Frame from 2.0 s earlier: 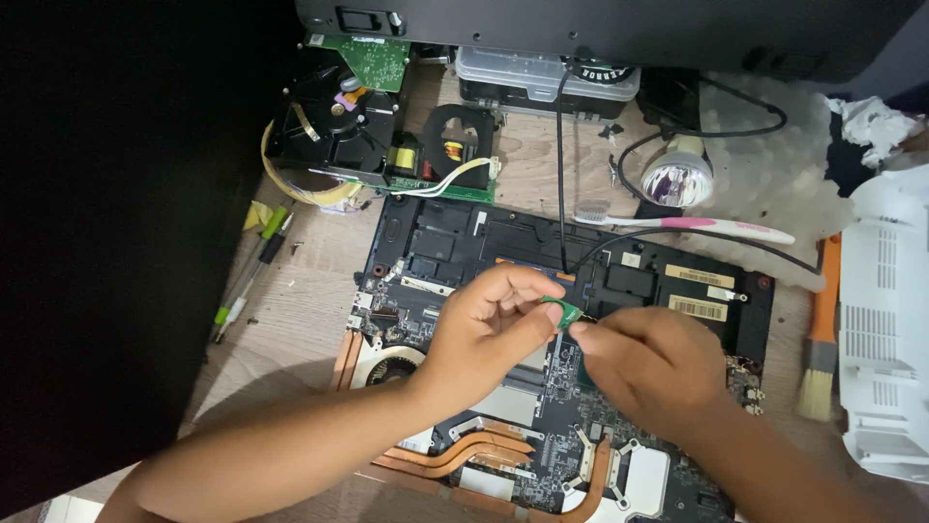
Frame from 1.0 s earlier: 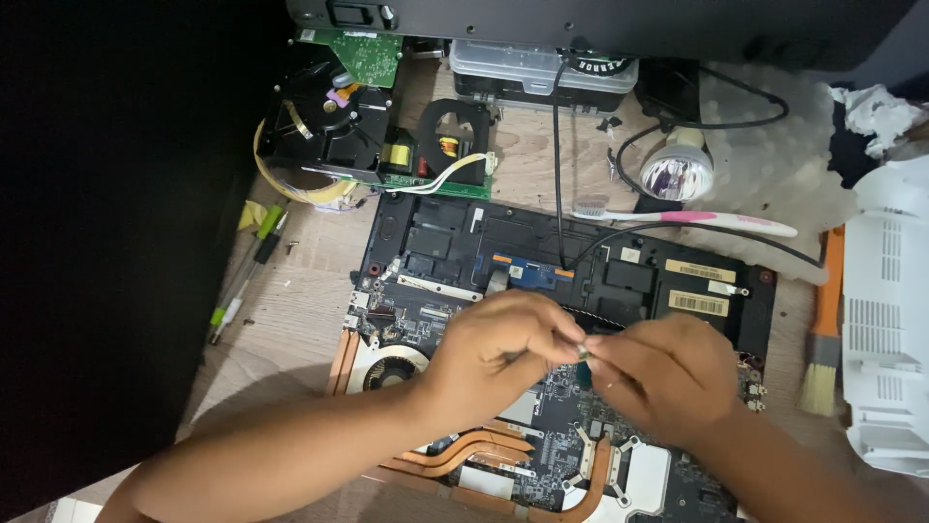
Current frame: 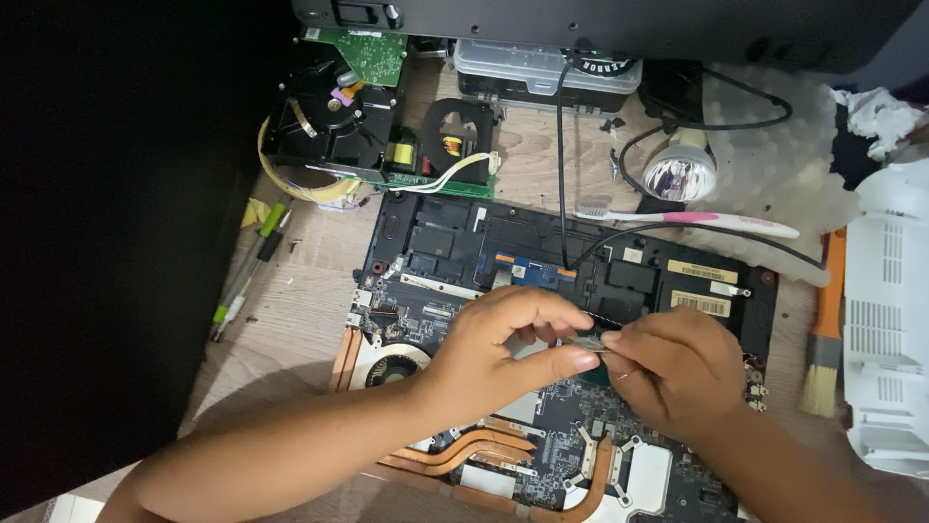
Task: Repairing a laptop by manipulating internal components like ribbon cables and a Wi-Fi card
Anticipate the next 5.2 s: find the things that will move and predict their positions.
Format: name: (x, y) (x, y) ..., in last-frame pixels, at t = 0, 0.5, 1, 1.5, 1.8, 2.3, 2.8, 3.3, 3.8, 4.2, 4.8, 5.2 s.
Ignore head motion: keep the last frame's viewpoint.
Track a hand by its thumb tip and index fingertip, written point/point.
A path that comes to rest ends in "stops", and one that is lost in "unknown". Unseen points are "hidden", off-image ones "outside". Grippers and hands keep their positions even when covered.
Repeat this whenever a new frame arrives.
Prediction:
small green Wi-Fi card with white label: (586, 343) (586, 317) (594, 317) (594, 321) (594, 324) (595, 324) (594, 322) (593, 321) (593, 323) (595, 325) (586, 312) (586, 320)
thin metal tweezers: (626, 376) (627, 361) (629, 347) hidden hidden hidden hidden hidden hidden hidden (620, 349) (630, 350)
left hand: (585, 360)/(585, 327) (567, 344)/(577, 275) (568, 332)/(582, 285) (577, 346)/(592, 294) (576, 344)/(591, 295) (575, 342)/(591, 297) (574, 340)/(593, 293) (574, 339)/(590, 294) (571, 337)/(590, 294) (570, 337)/(593, 298) (574, 332)/(574, 293) (564, 324)/(576, 298)
right hand: (613, 356)/(613, 337) (595, 339)/(605, 323) (594, 341)/(617, 301) (605, 342)/(617, 298) (606, 343)/(618, 300) (605, 342)/(617, 300) (604, 343)/(617, 300) (602, 342)/(616, 300) (603, 347)/(615, 301) (602, 346)/(615, 298) stops

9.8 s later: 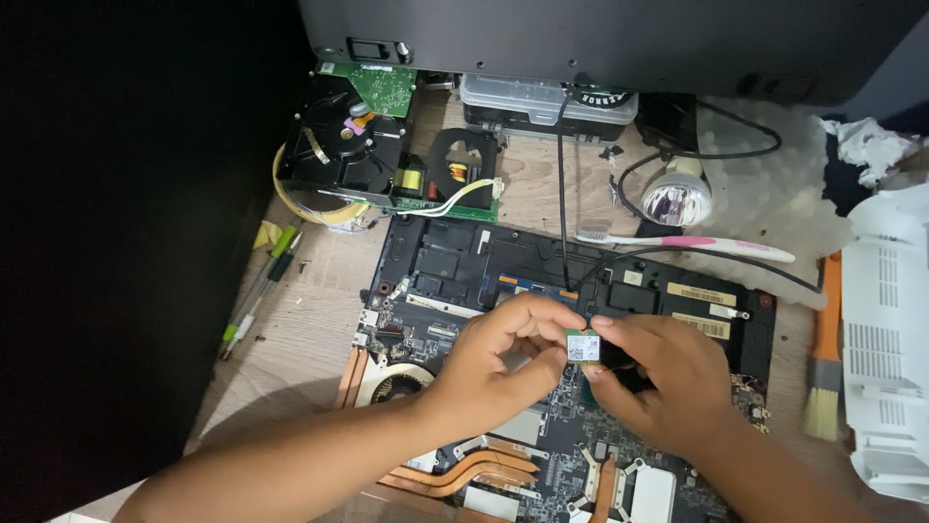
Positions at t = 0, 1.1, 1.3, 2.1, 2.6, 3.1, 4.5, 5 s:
left hand: (560, 354)/(578, 327) (562, 355)/(579, 323) (564, 356)/(582, 324) (576, 370)/(578, 322) (579, 370)/(580, 321) (579, 372)/(581, 323) (587, 385)/(585, 350) (570, 352)/(577, 344)
right hand: (593, 366)/(600, 322) (593, 366)/(602, 322) (592, 367)/(602, 321) (591, 365)/(597, 318) (591, 367)/(599, 321) (590, 364)/(598, 323) (584, 379)/(599, 341) (587, 373)/(595, 332)

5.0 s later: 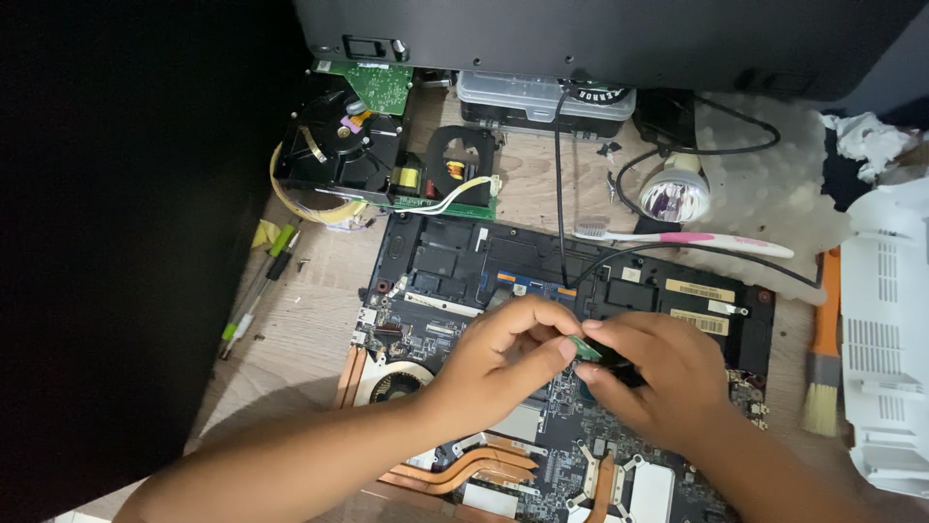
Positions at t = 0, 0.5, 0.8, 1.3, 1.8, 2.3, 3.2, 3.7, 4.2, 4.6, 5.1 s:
left hand: (568, 345)/(575, 337) (571, 350)/(577, 333) (562, 353)/(581, 319) (559, 357)/(582, 319) (576, 359)/(579, 342) (575, 353)/(571, 349) (561, 343)/(575, 355) stops
right hand: (586, 366)/(593, 326) (589, 369)/(599, 327) (598, 357)/(602, 317) (582, 366)/(603, 319) (607, 361)/(605, 347) (587, 368)/(602, 332) (612, 357)/(601, 326) (609, 355)/(598, 325) stops

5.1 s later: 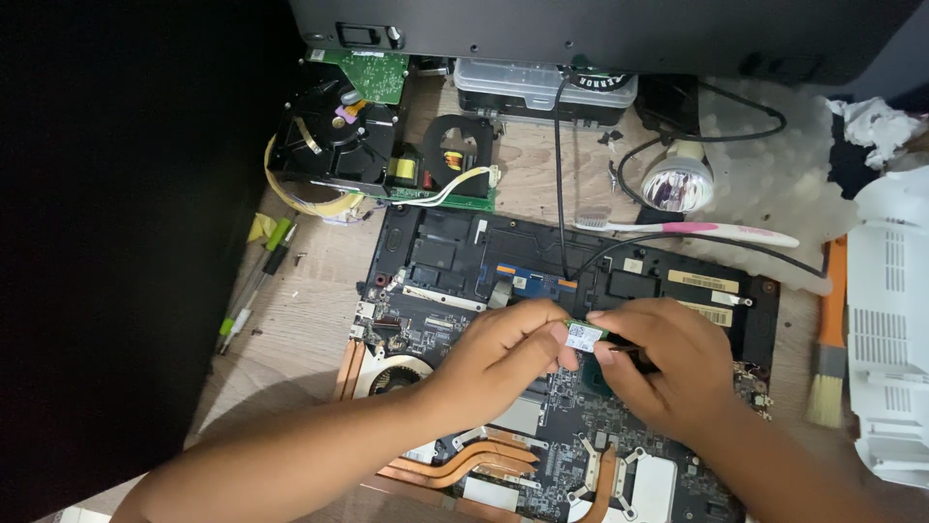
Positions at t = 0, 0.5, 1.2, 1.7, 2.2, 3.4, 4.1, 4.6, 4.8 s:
small green Wi-Fi card with white label: (585, 336) (584, 336) (582, 327) (588, 337) (566, 322) (560, 319) stops
thin metal tweezers: (624, 347) (624, 347) (621, 362) (604, 346) (589, 332) (586, 325) stops
left hand: (558, 331)/(571, 350) (558, 332)/(571, 357) (566, 338)/(575, 345) (572, 342)/(570, 336) (548, 324)/(539, 308) (561, 330)/(552, 317) stops
right hand: (605, 345)/(596, 319) (603, 346)/(595, 318) (616, 365)/(603, 322) (610, 340)/(603, 328) (607, 340)/(604, 333) (601, 333)/(596, 324) stops

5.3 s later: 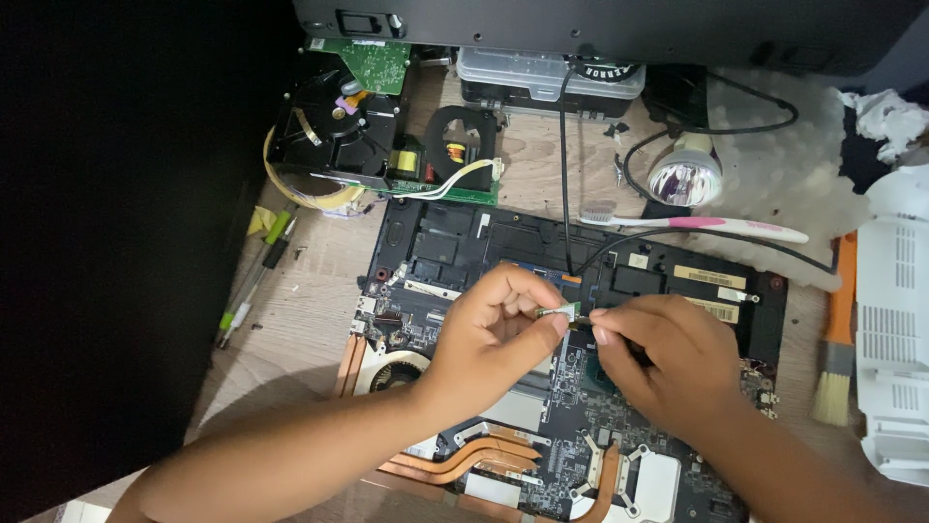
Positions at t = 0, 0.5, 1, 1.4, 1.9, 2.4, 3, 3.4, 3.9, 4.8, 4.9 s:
small green Wi-Fi card with white label: (560, 311) (563, 313) (566, 314) (577, 326) hidden hidden hidden hidden (579, 336) (563, 326) (565, 326)
thin metal tweezers: (586, 320) (589, 319) (589, 319) (622, 352) (590, 330) (588, 326) (589, 325) (586, 327) (604, 345) (586, 326) (587, 325)
left hand: (561, 319)/(553, 310) (564, 326)/(555, 313) (567, 327)/(557, 317) (574, 338)/(570, 313) (603, 500)/(560, 316) (246, 194)/(179, 64) (100, 378)/outside (385, 341)/(330, 315) (560, 360)/(584, 321) (545, 338)/(551, 321) (547, 341)/(551, 321)
right hand: (603, 329)/(600, 318) (605, 325)/(600, 316) (605, 327)/(599, 314) (598, 365)/(608, 310) (598, 339)/(589, 322) (587, 332)/(581, 314) (592, 329)/(584, 310) (589, 335)/(587, 316) (582, 349)/(596, 338) (597, 328)/(583, 313) (595, 331)/(582, 315)

